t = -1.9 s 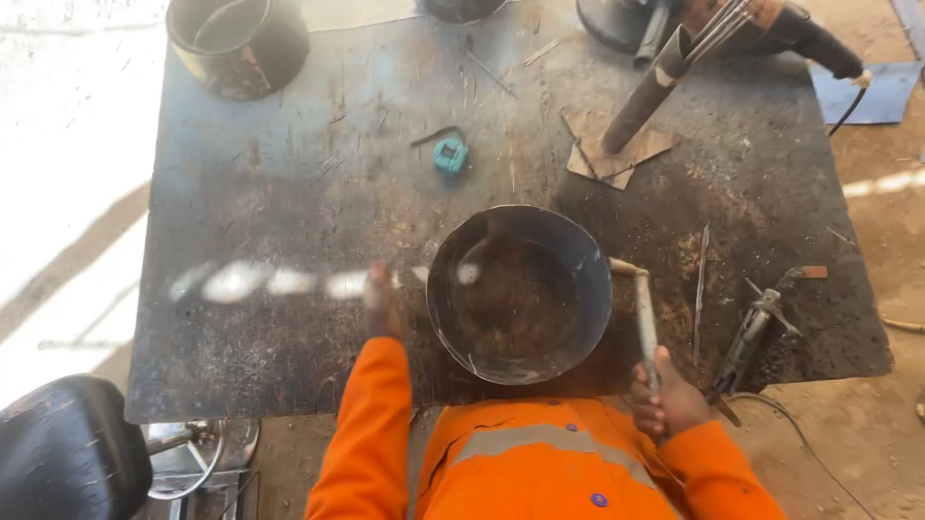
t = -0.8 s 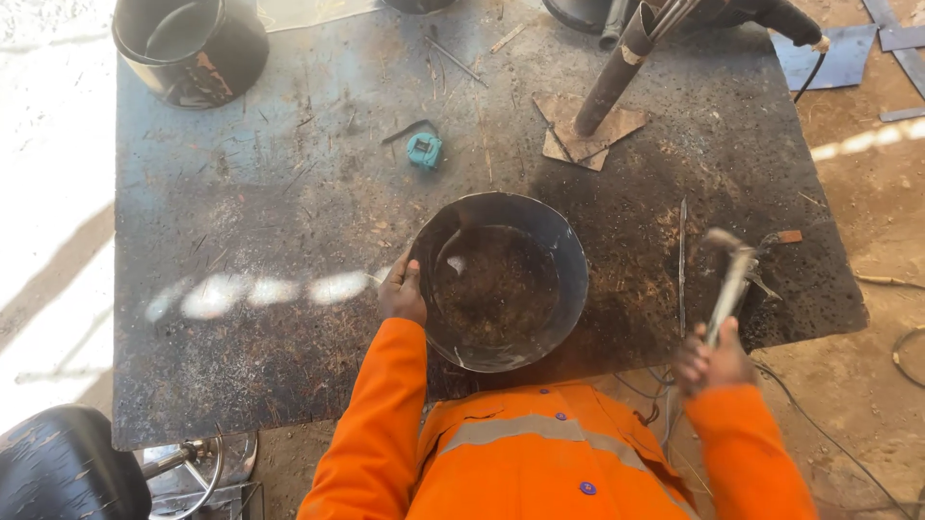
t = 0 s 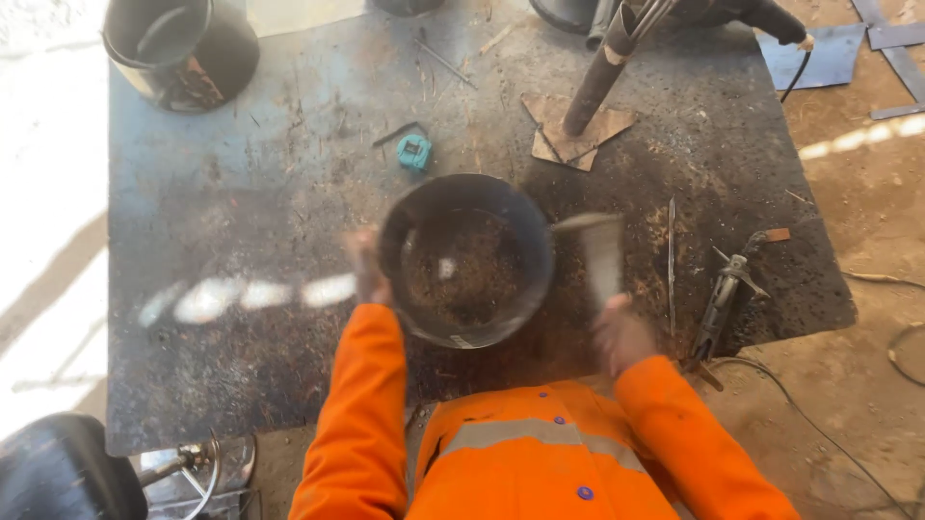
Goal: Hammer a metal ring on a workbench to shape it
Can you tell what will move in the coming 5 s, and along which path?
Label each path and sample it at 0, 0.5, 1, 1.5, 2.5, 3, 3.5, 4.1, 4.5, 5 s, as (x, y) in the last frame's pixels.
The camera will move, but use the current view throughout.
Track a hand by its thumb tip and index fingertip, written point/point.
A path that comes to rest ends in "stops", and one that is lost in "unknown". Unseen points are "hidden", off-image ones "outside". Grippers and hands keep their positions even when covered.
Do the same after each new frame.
wide sheet-metal ring: (465, 261) (474, 234) (474, 234) (471, 226) (472, 241) (495, 248) (496, 253) (475, 270) (498, 236) (518, 237)
metal-handled hammer: (604, 266) (699, 265) (672, 306) (658, 344) (624, 246) (642, 238) (786, 253) (582, 262) (617, 211) (618, 266)
left hand: (334, 238)/(327, 231) (269, 240)/(271, 234) (389, 219)/(355, 205) (545, 260)/(542, 275) (390, 228)/(396, 268) (388, 240)/(402, 283) (394, 247)/(409, 288) (359, 249)/(377, 291) (408, 217)/(422, 269) (413, 208)/(427, 239)
right hand: (643, 299)/(615, 323) (692, 280)/(664, 291) (681, 324)/(657, 349) (666, 375)/(640, 406) (645, 321)/(632, 348) (669, 323)/(645, 336) (664, 310)/(642, 314) (622, 323)/(606, 342) (675, 290)/(655, 297) (663, 322)/(637, 343)

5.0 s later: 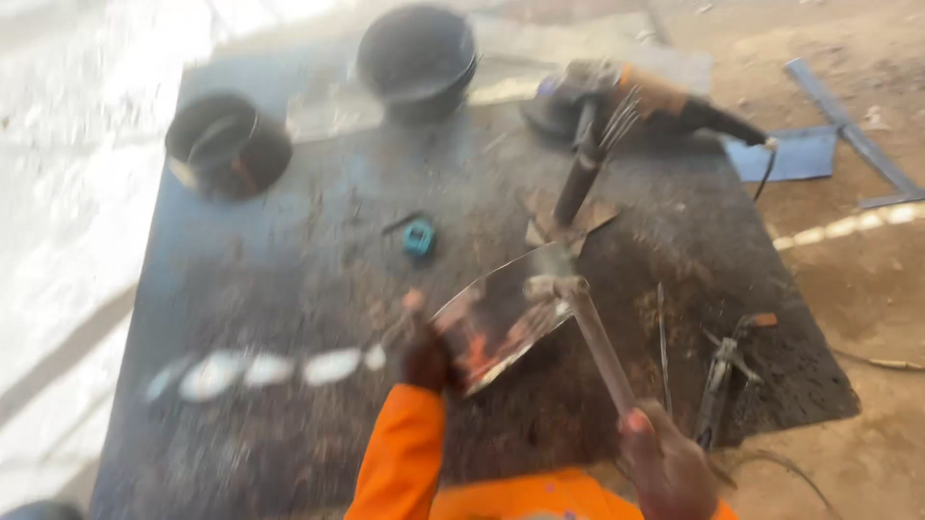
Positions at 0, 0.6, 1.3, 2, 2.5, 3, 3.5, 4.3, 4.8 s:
wide sheet-metal ring: (503, 318) (497, 302) (507, 347) (553, 376) (553, 376) (551, 373) (514, 354) (525, 351) (536, 333)
metal-handled hammer: (600, 347) (656, 300) (650, 430) (726, 449) (652, 476) outside (688, 434) (729, 444) (638, 352)
left hand: (409, 288)/(421, 317) (395, 284)/(404, 326) (425, 364)/(439, 384) (449, 377)/(453, 383) (446, 294)/(452, 292) (479, 349)/(465, 346) (428, 387)/(434, 402) (512, 361)/(480, 388) (466, 299)/(453, 349)
right hand: (643, 405)/(623, 426) (672, 365)/(647, 388) (661, 472)/(643, 505) (741, 494)/(706, 515) (654, 515)/outside outside (698, 486)/(662, 506) (735, 517)/outside (653, 424)/(651, 444)

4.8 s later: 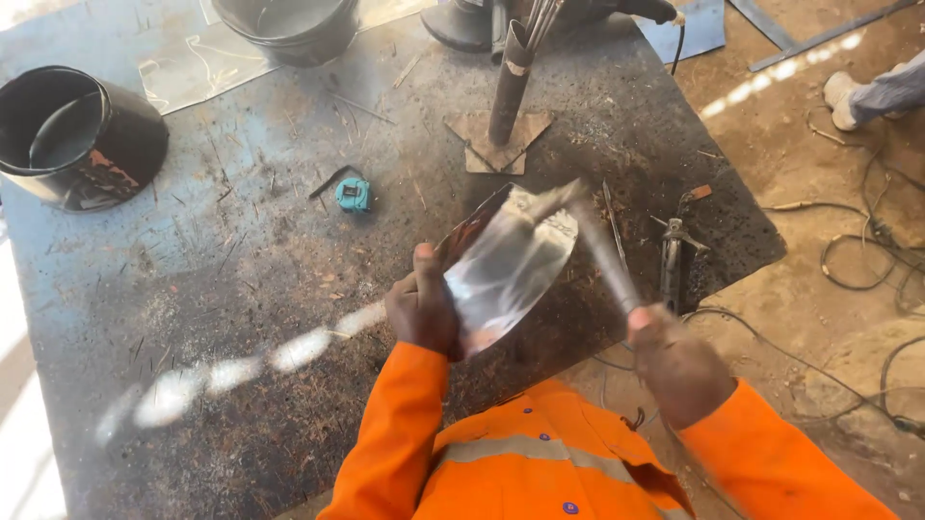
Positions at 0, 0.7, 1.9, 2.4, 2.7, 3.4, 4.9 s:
wide sheet-metal ring: (506, 270) (476, 248) (483, 276) (482, 283) (483, 282) (487, 280) (460, 292)
metal-handled hammer: (607, 260) (593, 222) hidden (627, 357) (621, 357) (627, 353) (605, 355)
left hand: (429, 257)/(429, 313) (397, 240)/(405, 291) (516, 350)/(510, 347) (514, 347)/(507, 351) (516, 346)/(508, 351) (528, 332)/(506, 350) (443, 346)/(440, 373)
right hand: (638, 323)/(637, 340) (662, 276)/(645, 313) unknown

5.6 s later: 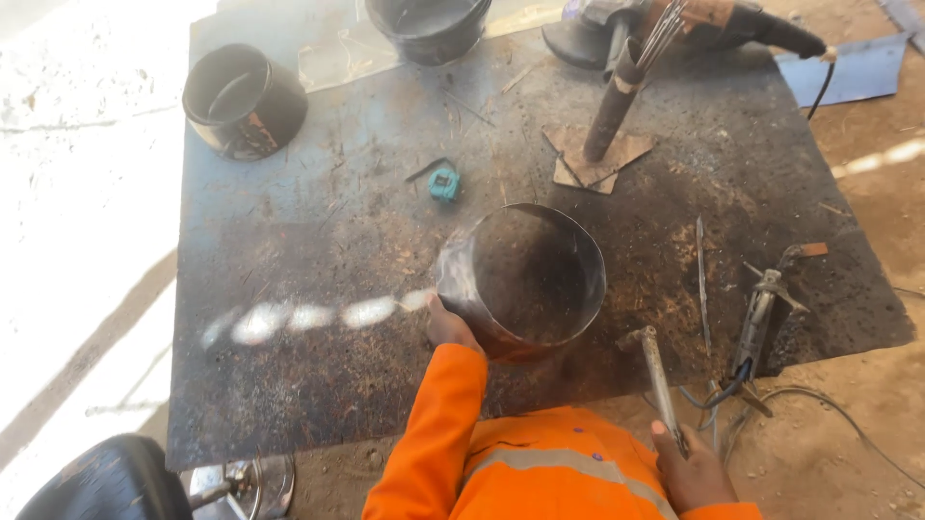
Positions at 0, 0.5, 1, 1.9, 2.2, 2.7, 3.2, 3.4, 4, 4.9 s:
wide sheet-metal ring: (520, 280) (574, 249) (594, 244) (586, 231) (574, 237) (588, 245) (603, 240) (606, 231) (573, 218) (602, 224)
metal-handled hammer: (659, 386) outside (882, 255) (914, 296) (639, 277) (690, 347) (671, 316) (672, 298) (645, 269) outside
left hand: (427, 294)/(442, 312) (490, 174)/(484, 229) (506, 175)/(514, 215) (504, 145)/(496, 190) (497, 143)/(496, 189) (503, 149)/(493, 196) (527, 134)/(533, 187) (528, 135)/(524, 188) (504, 168)/(489, 220) (536, 181)/(518, 229)
right hand: (654, 412)/(677, 425) (890, 431)/(840, 400) (855, 371)/(814, 368) (895, 403)/(831, 398) (691, 349)/(663, 355) (701, 399)/(673, 420) (685, 380)/(658, 391) (678, 348)/(654, 364) (657, 322)/(638, 337) (820, 338)/(768, 326)

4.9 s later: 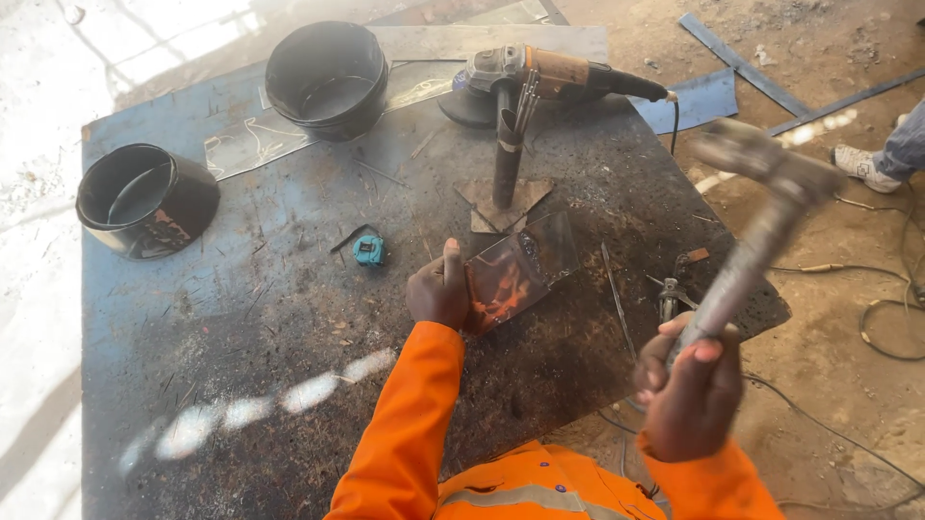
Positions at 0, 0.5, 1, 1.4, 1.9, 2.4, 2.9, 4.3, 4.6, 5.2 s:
wide sheet-metal ring: (517, 272) (489, 264) (480, 327) (479, 327) (507, 297) (446, 312) (480, 372) (457, 318) (449, 306) (488, 310)
metal-handled hammer: (752, 257) (606, 365) (635, 405) (627, 408) (783, 394) (682, 329) (632, 418) (787, 426) (658, 332) (613, 328)
left hand: (451, 242)/(443, 288) (399, 241)/(418, 276) (400, 322)/(407, 353) (387, 325)/(411, 344) (442, 257)/(450, 292) (351, 309)/(375, 336) (391, 378)/(408, 401) (337, 288)/(349, 332) (336, 284)/(361, 337) (389, 270)/(402, 321)
right hand: (697, 348)/(663, 342) (624, 412)/(608, 435) (642, 443)/(635, 463) (637, 444)/(629, 470) (719, 405)/(714, 389) (684, 377)/(675, 404) (632, 458)/(642, 472) (752, 407)/(754, 451) (678, 400)/(653, 422) (644, 399)/(617, 425)

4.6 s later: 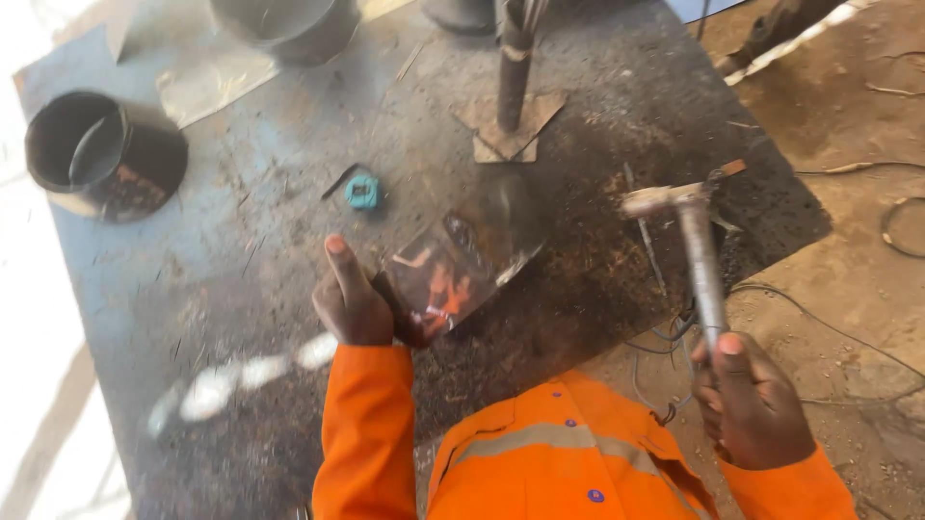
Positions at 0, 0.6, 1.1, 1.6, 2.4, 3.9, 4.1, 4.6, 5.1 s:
wide sheet-metal ring: (465, 260) (510, 260) (487, 242) (524, 285) (551, 292) (488, 228) (493, 237) (477, 224) (447, 226)
metal-handled hammer: (702, 267) (651, 266) (679, 304) (680, 329) (697, 330) (759, 290) (623, 326) (492, 297) (481, 271)
left hand: (333, 248)/(370, 303) (392, 226)/(414, 281) (477, 290)/(477, 291) (476, 327)/(459, 353) (496, 353)/(493, 387) (421, 280)/(440, 300) (411, 265)/(422, 296) (381, 243)/(411, 281) (368, 272)/(363, 268)
right hand: (728, 341)/(696, 363) (690, 343)/(657, 369) (698, 352)/(667, 379) (693, 372)/(669, 401) (699, 373)/(683, 397) (752, 352)/(736, 371) (648, 366)/(635, 390) (513, 296)/(518, 314) (509, 279)/(512, 296)

